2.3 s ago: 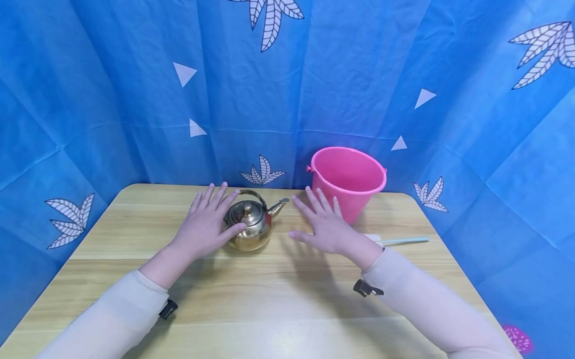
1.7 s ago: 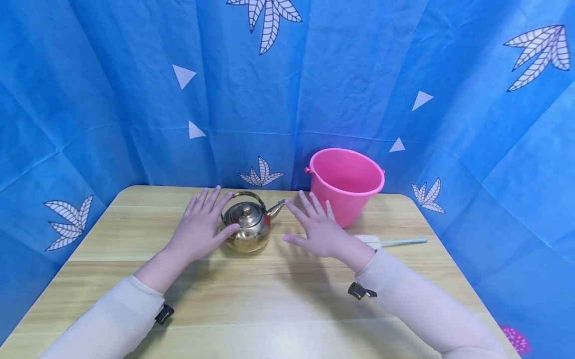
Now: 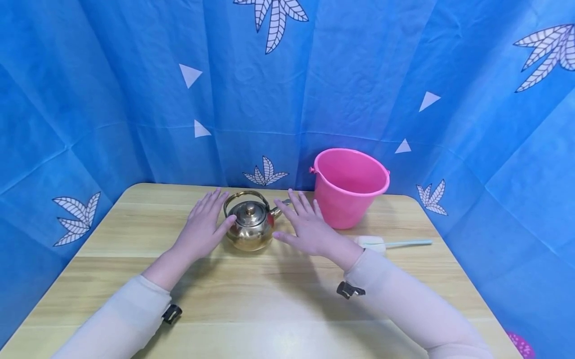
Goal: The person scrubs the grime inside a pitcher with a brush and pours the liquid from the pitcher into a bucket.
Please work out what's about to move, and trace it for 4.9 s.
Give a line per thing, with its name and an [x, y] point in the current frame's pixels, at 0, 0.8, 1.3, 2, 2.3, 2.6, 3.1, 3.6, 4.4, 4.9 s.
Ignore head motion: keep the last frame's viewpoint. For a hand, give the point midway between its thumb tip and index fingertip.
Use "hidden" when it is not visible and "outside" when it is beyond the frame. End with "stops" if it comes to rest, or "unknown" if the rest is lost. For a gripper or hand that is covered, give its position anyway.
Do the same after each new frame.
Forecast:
right hand: [271, 216] [263, 216] [256, 215] [246, 215] [244, 216] [241, 215] [240, 214] stops

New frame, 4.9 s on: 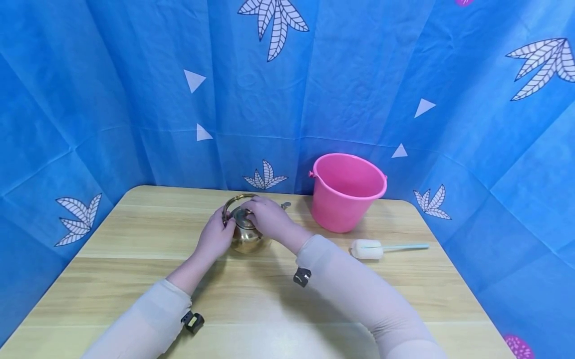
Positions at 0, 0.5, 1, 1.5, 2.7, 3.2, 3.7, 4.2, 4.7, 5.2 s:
round metal teapot lid with knob: [247, 217] [247, 218] [247, 217] [247, 217] [247, 217] [247, 216] [249, 217] [252, 217] [255, 219] [259, 219]
right hand: [240, 213] [240, 213] [240, 213] [241, 212] [240, 212] [240, 210] [243, 210] [247, 211] [248, 213] [253, 215]

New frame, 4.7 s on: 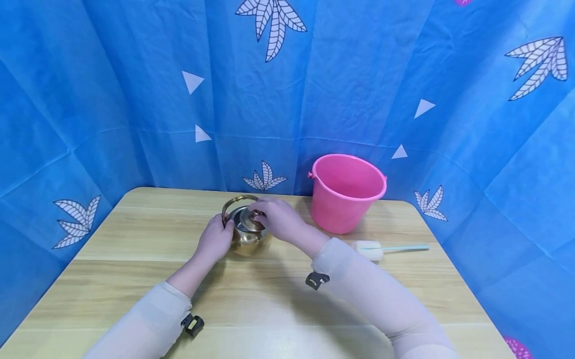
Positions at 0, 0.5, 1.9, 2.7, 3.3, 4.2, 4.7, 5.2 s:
round metal teapot lid with knob: [253, 219] [258, 220] [280, 221] [288, 224] [294, 229] [303, 236] [309, 241] [314, 246]
right hand: [247, 214] [252, 216] [274, 216] [282, 220] [289, 225] [298, 233] [303, 239] [310, 247]

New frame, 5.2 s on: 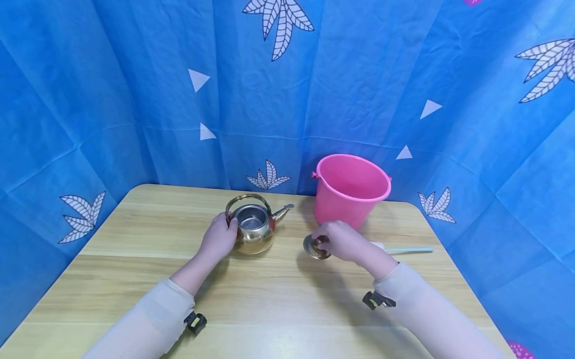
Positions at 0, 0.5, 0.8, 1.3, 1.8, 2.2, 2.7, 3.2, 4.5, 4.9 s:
round metal teapot lid with knob: [317, 246] [321, 252] [324, 257] [327, 262] [330, 268] [330, 272] stops
right hand: [314, 247] [317, 252] [320, 255] [324, 261] [327, 268] [329, 271] [330, 272] [332, 274] [330, 273] [328, 268]

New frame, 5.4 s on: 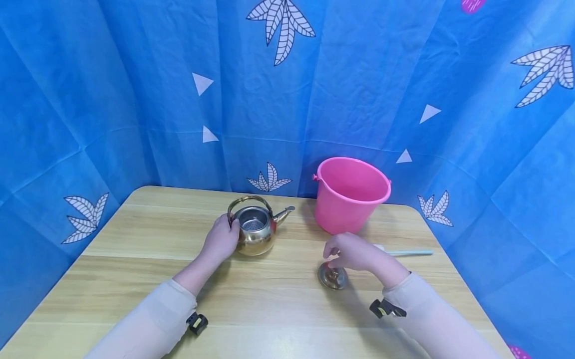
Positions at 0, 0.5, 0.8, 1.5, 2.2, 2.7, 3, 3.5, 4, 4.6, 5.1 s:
right hand: [324, 264] [323, 262] [321, 260] [313, 255] [303, 251] [297, 245] [292, 242] [285, 236] [279, 231] [272, 226] [267, 224]

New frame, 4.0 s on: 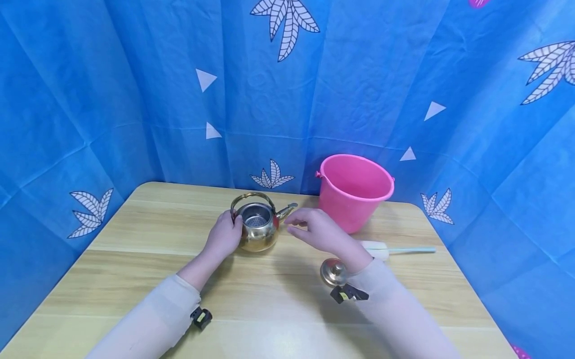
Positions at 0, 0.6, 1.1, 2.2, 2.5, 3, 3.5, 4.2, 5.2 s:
right hand: [282, 228] [275, 223] [270, 221] [258, 220] [256, 220] [251, 224] [248, 224] [245, 228] [244, 229]

